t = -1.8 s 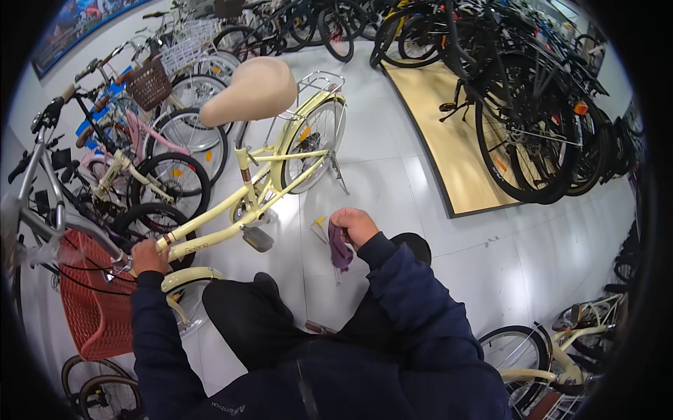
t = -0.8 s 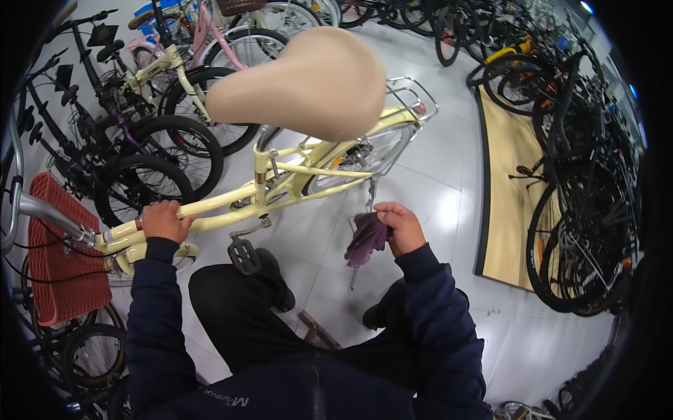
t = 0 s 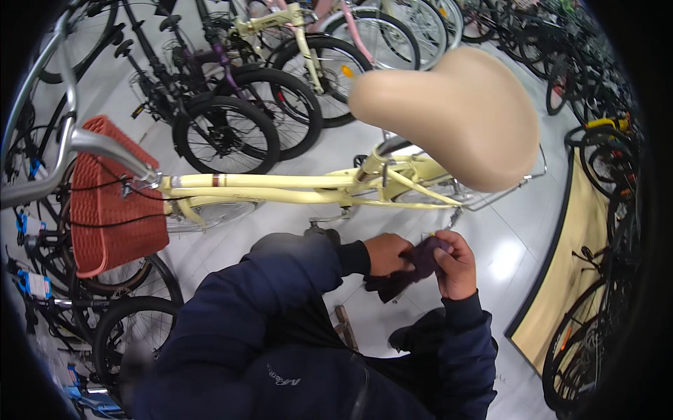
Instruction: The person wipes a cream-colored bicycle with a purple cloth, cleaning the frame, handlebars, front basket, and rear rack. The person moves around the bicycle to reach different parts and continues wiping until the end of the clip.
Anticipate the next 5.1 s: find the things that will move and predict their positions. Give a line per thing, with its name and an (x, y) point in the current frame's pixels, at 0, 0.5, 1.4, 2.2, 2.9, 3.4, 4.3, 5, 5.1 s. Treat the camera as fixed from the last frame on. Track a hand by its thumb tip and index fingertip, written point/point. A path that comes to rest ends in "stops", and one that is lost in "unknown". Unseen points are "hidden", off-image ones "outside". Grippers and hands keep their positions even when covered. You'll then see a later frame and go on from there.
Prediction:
cream-colored bicycle: (347, 187) (347, 187) (368, 186) stops
purple cloth: (410, 267) (414, 246) (431, 209) (478, 223) (428, 256) (440, 252) (470, 242) (474, 216) (480, 221)
small wooden stool: (345, 328) (345, 328) (345, 328) (345, 328) (345, 328) (342, 339) (412, 325) stops
left hand: (407, 269)/(410, 256) (366, 190)/(363, 189) (369, 162)/(363, 152) (371, 163)/(367, 156) (373, 152)/(368, 148) (363, 140)/(358, 132) (449, 265)/(442, 228) (466, 232)/(466, 221) (469, 236)/(468, 228)
right hand: (433, 256)/(435, 234) (410, 240)/(415, 236) (434, 211)/(441, 203) (495, 210)/(494, 208) (411, 283)/(415, 283) (335, 373)/(334, 373) (476, 225)/(462, 239) (474, 257)/(474, 241) (476, 258)/(476, 242)

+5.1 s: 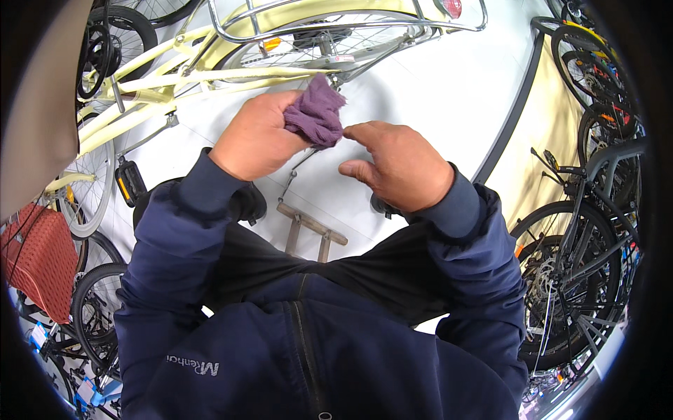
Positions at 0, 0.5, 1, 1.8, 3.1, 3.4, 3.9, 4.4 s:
purple cloth: (316, 112) (296, 81) (326, 57) (322, 46) (295, 56) stops
orange-handled screwdriver: (310, 155) (310, 155) (310, 155) (310, 155) (340, 106) (337, 69) hidden hidden
left hand: (326, 129)/(327, 115) (302, 78)/(300, 68) (322, 54)/(320, 58) (155, 64)/(162, 73) (232, 43)/(227, 32) (245, 31)/(234, 14) (226, 24)/(213, 5) outside
right hand: (344, 167)/(349, 136) (346, 176)/(350, 149) (342, 178)/(350, 152) (316, 79)/(317, 57) (352, 135)/(340, 120) (358, 92)/(352, 80) (334, 75)/(335, 70) (345, 75)/(343, 72)

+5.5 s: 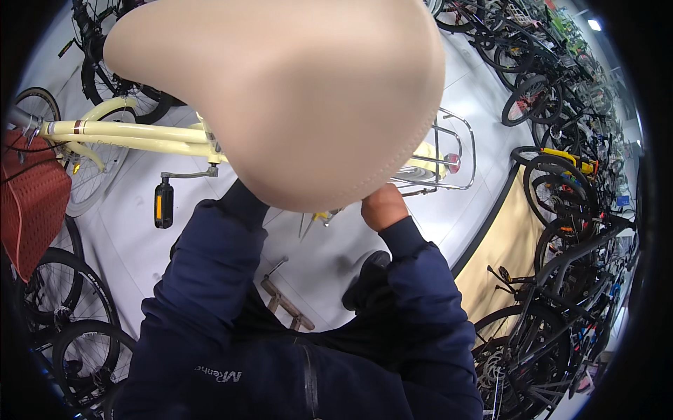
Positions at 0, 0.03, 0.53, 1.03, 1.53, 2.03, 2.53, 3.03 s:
orange-handled screwdriver: hidden hidden hidden hidden hidden (364, 181) (364, 186) (377, 187)
left hand: (309, 97)/(303, 82) (309, 97)/(303, 82) (308, 100)/(302, 85) (310, 99)/(302, 85) (295, 117)/(285, 103) (305, 166)/(297, 156) (311, 170)/(304, 163) (328, 167)/(322, 163)
right hand: (366, 196)/(364, 187) (365, 196)/(364, 188) (368, 197)/(368, 194) (360, 193)/(361, 190) (367, 194)/(368, 195) (369, 196)/(369, 195) (370, 208)/(370, 202) (377, 208)/(379, 203)

